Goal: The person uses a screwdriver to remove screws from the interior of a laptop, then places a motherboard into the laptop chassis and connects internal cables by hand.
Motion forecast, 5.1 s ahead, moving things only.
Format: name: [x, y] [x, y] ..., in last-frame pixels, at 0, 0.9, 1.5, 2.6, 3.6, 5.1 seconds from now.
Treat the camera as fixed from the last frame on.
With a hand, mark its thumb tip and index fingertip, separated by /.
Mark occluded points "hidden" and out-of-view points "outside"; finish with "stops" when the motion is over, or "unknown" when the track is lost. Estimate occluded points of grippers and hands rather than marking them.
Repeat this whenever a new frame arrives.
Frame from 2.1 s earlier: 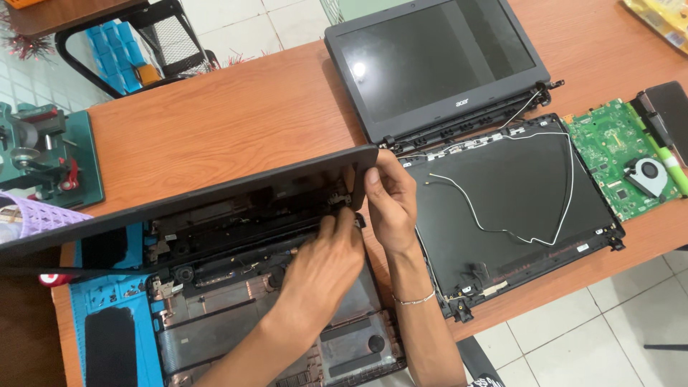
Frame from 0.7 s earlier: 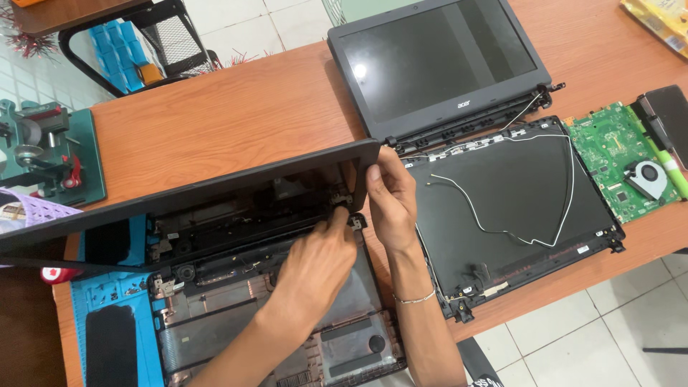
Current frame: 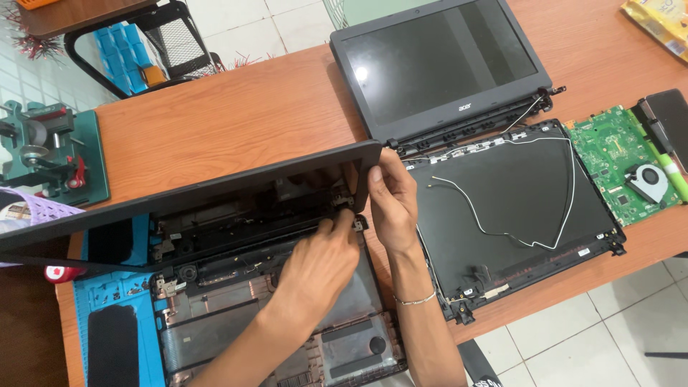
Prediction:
black laptop with open empty chassis: [258, 258] [259, 261] [258, 261] [274, 264] [288, 258] [269, 269]
lime green screwdriver: hidden hidden [297, 281] [133, 344] [116, 363] [149, 359]
left hand: [332, 255]/[332, 248] [330, 259]/[332, 254] [301, 288]/[291, 283] [125, 358]/[159, 335] [114, 376]/[112, 365] [161, 362]/[149, 366]
right hand: [374, 170]/[360, 154] [365, 174]/[358, 148] [360, 173]/[355, 157] [354, 273]/[372, 218] [288, 292]/[291, 292] [238, 325]/[238, 314]

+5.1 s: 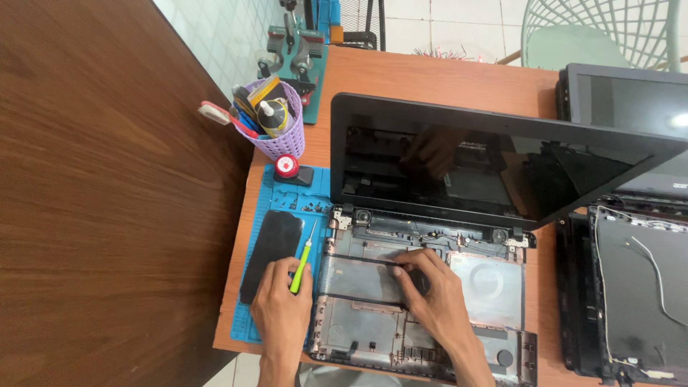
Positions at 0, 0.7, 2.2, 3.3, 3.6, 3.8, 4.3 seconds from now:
black laptop with open empty chassis: [430, 236] [434, 236] [542, 194] stops
lime green screwdriver: [302, 262] [312, 237] stops
left hand: [307, 269]/[296, 268] [330, 264]/[327, 253] [552, 263]/[547, 260] outside outside outside outside
right hand: [397, 271]/[397, 261] [413, 281]/[416, 261] outside outside outside outside outside

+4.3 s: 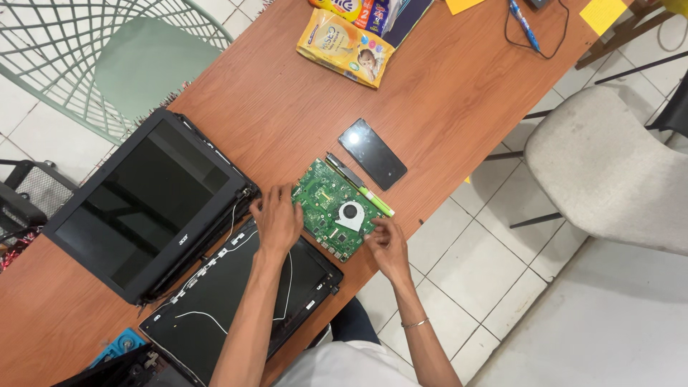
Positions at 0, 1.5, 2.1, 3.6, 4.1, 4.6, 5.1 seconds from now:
green motherboard: [334, 210] [331, 211] [327, 202] [226, 385] outside outside outside
green and black battery pack: [360, 186] [359, 189] [359, 186] [268, 308] outside outside outside
silver cooling fan: [350, 215] [351, 223] [356, 228] [398, 325] stops
left hand: [298, 205]/[290, 184] [284, 198]/[282, 194] [279, 186]/[282, 182] outside outside outside outside
right hand: [366, 237]/[372, 221] [373, 216]/[381, 199] [375, 208]/[380, 202] [309, 328]/[305, 319] outside outside outside

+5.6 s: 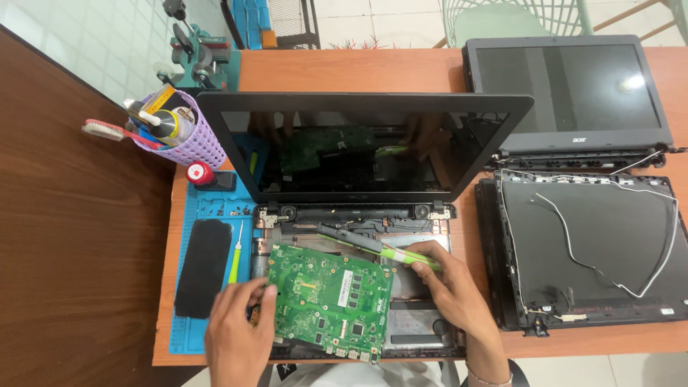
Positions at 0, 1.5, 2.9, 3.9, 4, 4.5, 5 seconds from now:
green and black battery pack: [378, 247] [322, 238] [350, 216] [346, 214] stops
left hand: [273, 289]/[266, 282] [286, 259]/[282, 245] [325, 237]/[317, 209] [314, 230]/[314, 203] [308, 229]/[313, 202] [292, 216]/[298, 204] [302, 225]/[296, 215]
right hand: [414, 264]/[409, 256] [393, 240]/[393, 224] [407, 231]/[411, 224] [392, 222]/[394, 209] stops

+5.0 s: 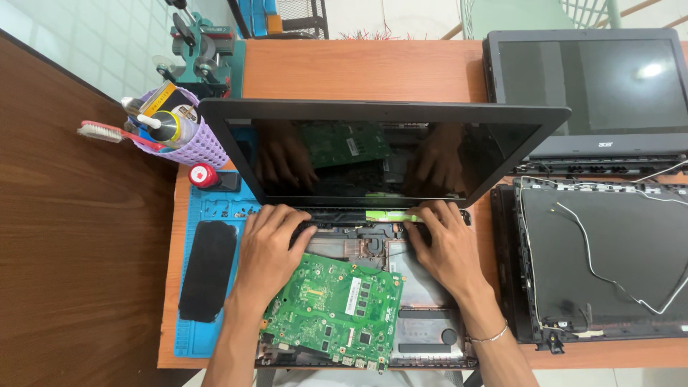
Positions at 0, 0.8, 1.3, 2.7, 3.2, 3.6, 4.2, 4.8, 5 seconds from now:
left hand: [313, 230]/[306, 218] [312, 231]/[306, 212] [322, 225]/[306, 211] [307, 228]/[305, 213] [299, 219]/[299, 213] [299, 223]/[294, 208] [301, 225]/[298, 219] [318, 226]/[300, 219] [318, 228]/[301, 219]
right hand: [409, 226]/[411, 215] [419, 225]/[420, 217] [423, 221]/[424, 212] stops

